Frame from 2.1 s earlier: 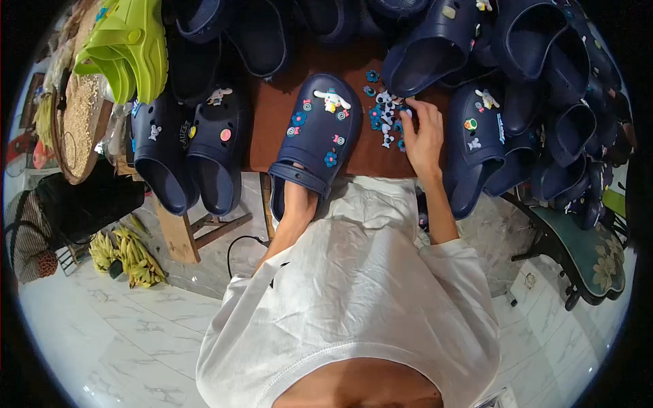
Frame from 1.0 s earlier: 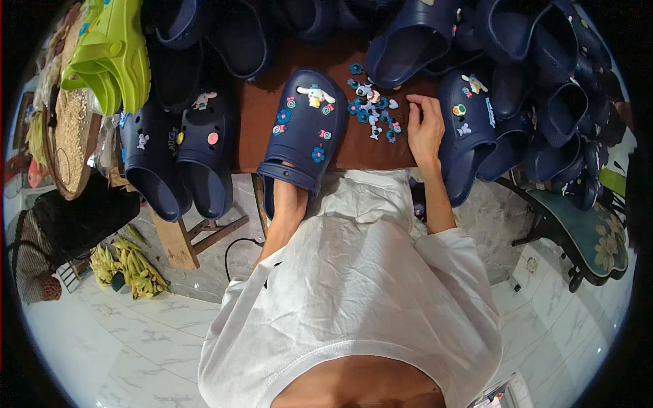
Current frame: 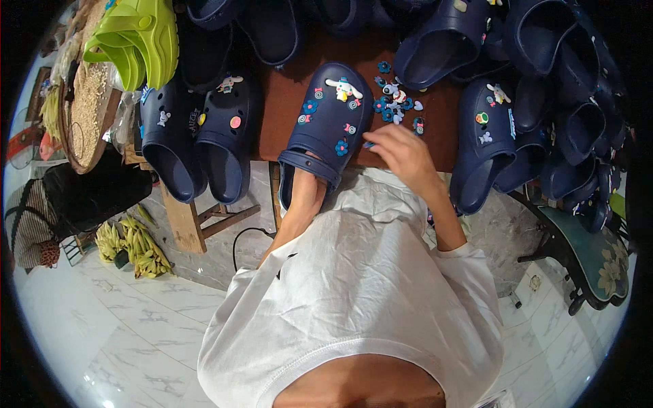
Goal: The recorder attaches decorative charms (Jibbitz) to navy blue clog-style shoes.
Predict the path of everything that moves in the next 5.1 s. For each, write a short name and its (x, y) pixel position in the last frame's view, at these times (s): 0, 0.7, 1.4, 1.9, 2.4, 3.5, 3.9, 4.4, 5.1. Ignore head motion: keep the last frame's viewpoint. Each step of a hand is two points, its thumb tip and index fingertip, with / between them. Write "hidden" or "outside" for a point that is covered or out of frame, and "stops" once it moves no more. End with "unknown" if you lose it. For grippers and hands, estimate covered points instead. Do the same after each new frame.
navy clog with blue flower charms and strap: (322, 135) (323, 135) (327, 135) (325, 135) (325, 136) (324, 135) (321, 136) (326, 130) (388, 61)
lollipop charm with pink bow: (368, 144) (350, 139) (351, 140) (347, 138) (348, 139) (350, 139) (346, 138) (349, 138) (416, 84)
left hand: (311, 147)/(320, 135) (314, 147)/(325, 135) (316, 149)/(327, 138) (312, 150)/(325, 137) (314, 151)/(327, 137) (315, 151)/(327, 137) (314, 150)/(325, 137) (316, 170)/(310, 137) (338, 120)/(365, 88)
right hand: (378, 146)/(374, 133) (359, 140)/(355, 132) (360, 140)/(356, 134) (352, 157)/(350, 140) (345, 160)/(352, 149) (354, 145)/(354, 142) (353, 144)/(353, 138) (367, 126)/(372, 108) (348, 181)/(362, 142)

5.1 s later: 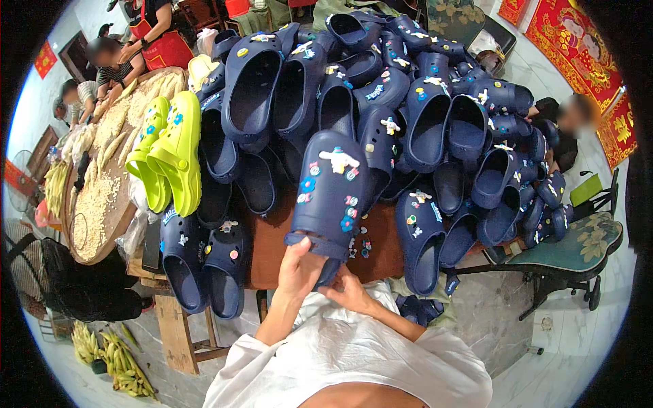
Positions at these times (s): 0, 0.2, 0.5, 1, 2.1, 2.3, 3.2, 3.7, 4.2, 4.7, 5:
navy clog with blue flower charms and strap: (329, 202) (351, 170) (390, 121) (390, 79) (380, 85) hidden hidden hidden hidden hidden hidden
navy clog with white bunny and green charms: (380, 153) (380, 153) (380, 153) (380, 153) (380, 153) (380, 153) (309, 247) stops
lollipop charm with pink bow: (350, 212) (378, 180) hidden hidden hidden hidden hidden hidden hidden hidden hidden
lollipop charm with pink bow: (367, 243) (367, 243) (367, 243) (367, 243) (367, 243) (367, 243) (367, 243) (367, 243) (367, 245) (353, 242) (327, 240)
left hand: (303, 241)/(317, 221) (329, 234)/(339, 212) (318, 250)/(322, 237) (319, 259)/(324, 250) (328, 264)/(333, 254) (324, 268)/(328, 258) (287, 265)/(287, 251) (284, 270)/(283, 260) (312, 252)/(313, 246) (319, 249)/(322, 248) (319, 248)/(322, 248)
right hand: (320, 292)/(326, 263) (342, 260)/(352, 230) (389, 179)/(385, 171) (387, 99)/(382, 105) (388, 181)/(379, 178) (389, 162)/(382, 163) (318, 253)/(309, 255) (342, 260)/(336, 255) (369, 247)/(374, 243) (355, 244)/(358, 240) (331, 241)/(329, 237)

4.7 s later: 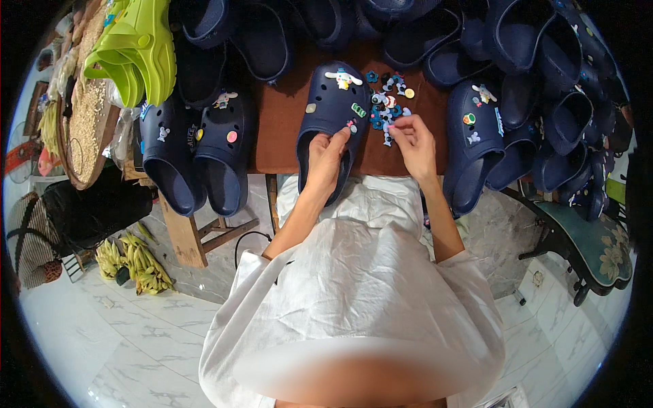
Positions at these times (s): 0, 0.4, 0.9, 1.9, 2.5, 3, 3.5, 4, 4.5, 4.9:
lollipop charm with pink bow: (390, 125) (358, 119) stops
round yellow charm: (409, 93) (409, 93) (409, 93) (409, 93) (410, 93) (375, 97) (354, 90) stops
left hand: (346, 130)/(350, 128) (347, 130)/(351, 129) (346, 132)/(350, 132) (345, 128)/(343, 137) (348, 129)/(346, 130) (347, 121)/(348, 112) (346, 128)/(348, 118) stops
right hand: (393, 129)/(397, 124) (363, 121)/(360, 114) (360, 119)/(360, 115) (366, 127)/(362, 121) (411, 98)/(415, 91) (377, 99)/(378, 95) (357, 91)/(360, 87) (357, 93)/(362, 91) (352, 91)/(362, 73) (353, 94)/(360, 75)

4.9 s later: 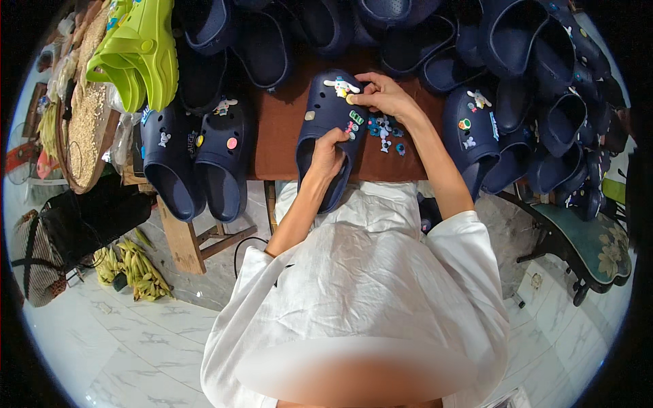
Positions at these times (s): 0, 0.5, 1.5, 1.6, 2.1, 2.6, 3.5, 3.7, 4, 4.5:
navy clog with white bunny and green charms: (330, 135) (330, 134) (335, 144) (334, 143) (333, 145) (332, 149) (330, 151) (322, 150) (327, 149) (328, 149)
lollipop charm with pink bow: (353, 128) (354, 127) (362, 152) (362, 153) (364, 153) (360, 156) (353, 162) (342, 161) (347, 160) (353, 161)
round yellow charm: (350, 99) (352, 99) hidden hidden hidden hidden (367, 135) (353, 132) (357, 131) (363, 133)
lollipop charm with pink bow: (400, 148) (401, 149) (345, 112) (342, 112) (344, 113) (343, 113) (340, 114) (324, 117) (328, 116) (335, 118)
left hand: (341, 135)/(345, 129) (319, 118)/(328, 107) (332, 134)/(341, 124) (332, 133)/(342, 123) (335, 136)/(347, 126) (348, 142)/(353, 130) (323, 141)/(334, 132) (309, 143)/(320, 133) (309, 140)/(322, 131) (313, 136)/(329, 132)
right hand: (350, 102)/(357, 82) (408, 147)/(412, 142) (362, 115)/(353, 106) (358, 117)/(349, 108) (355, 115)/(354, 108) (359, 115)/(355, 109) (353, 110)/(351, 98) (391, 111)/(391, 102) (390, 156)/(398, 147) (381, 142)/(378, 134)

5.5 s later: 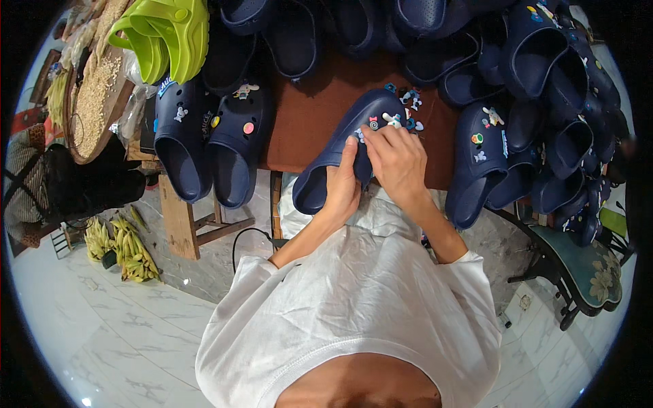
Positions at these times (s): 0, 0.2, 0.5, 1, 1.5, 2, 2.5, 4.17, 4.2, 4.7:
navy clog with white bunny and green charms: (350, 149) (350, 147) (349, 149) (349, 139) (363, 135) (426, 88) (470, 65) (615, 184) (612, 176) (599, 150)
lollipop charm with pink bow: hidden hidden hidden (369, 155) (366, 156) (417, 109) (473, 76) hidden hidden hidden
round yellow charm: hidden hidden hidden (381, 128) (377, 126) (430, 70) (484, 38) hidden hidden hidden
lollipop charm with pink bow: (373, 123) (370, 121) (370, 121) (355, 111) (347, 109) (391, 47) (442, 12) hidden hidden hidden
pale blue figure charm: (360, 134) (355, 131) (356, 131) (345, 120) (340, 118) (387, 59) (440, 27) hidden hidden hidden
left hand: (347, 138)/(358, 135) (345, 136)/(357, 135) (347, 138)/(357, 136) (347, 125)/(350, 123) (339, 122)/(348, 119) (387, 61)/(405, 60) (439, 125)/(437, 89) (455, 191)/(461, 155) (454, 191)/(461, 154) (460, 190)/(457, 145)
right hand: (370, 143)/(366, 127) (371, 151)/(363, 125) (371, 153)/(365, 125) (395, 137)/(400, 116) (393, 128)/(405, 107) (365, 176)/(389, 142) (417, 152)/(433, 130) (579, 185)/(571, 172) (586, 177)/(575, 164) (603, 150)/(585, 134)

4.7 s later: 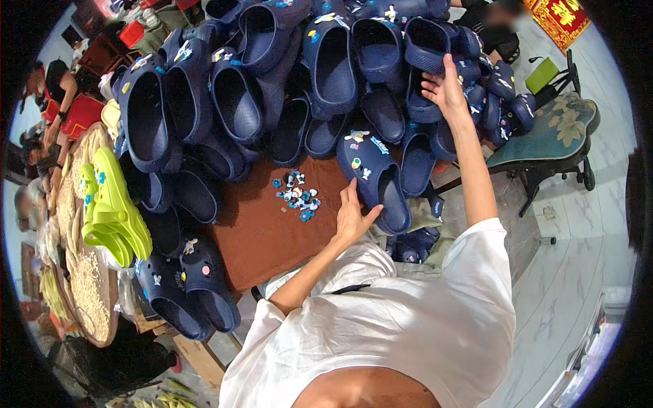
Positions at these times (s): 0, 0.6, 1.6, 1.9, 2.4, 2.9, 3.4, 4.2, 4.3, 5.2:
navy clog with Alice charm: (169, 295) (169, 295) (169, 295) (169, 295) (169, 295) (167, 292) (177, 310) (269, 249) stops
pale blue heart charm: hidden hidden (314, 192) (314, 192) (314, 192) (314, 192) (314, 192) (314, 192) (314, 192) (272, 219)
left hand: (380, 208)/(352, 179) (381, 202)/(347, 177) (302, 225)/(299, 211) (245, 262)/(240, 252) (197, 307)/(186, 302) (179, 289)/(173, 293) (192, 323)/(191, 326) (289, 256)/(285, 265) (288, 253)/(286, 258) (267, 243)/(270, 235)
right hand: (447, 56)/(430, 65) (402, 157)/(408, 142) (390, 167)/(384, 153) (283, 225)/(275, 224) (221, 295)/(206, 263) (222, 291)/(208, 262) (269, 244)/(262, 237) (324, 205)/(319, 198) (322, 206)/(317, 199) (277, 220)/(276, 215)

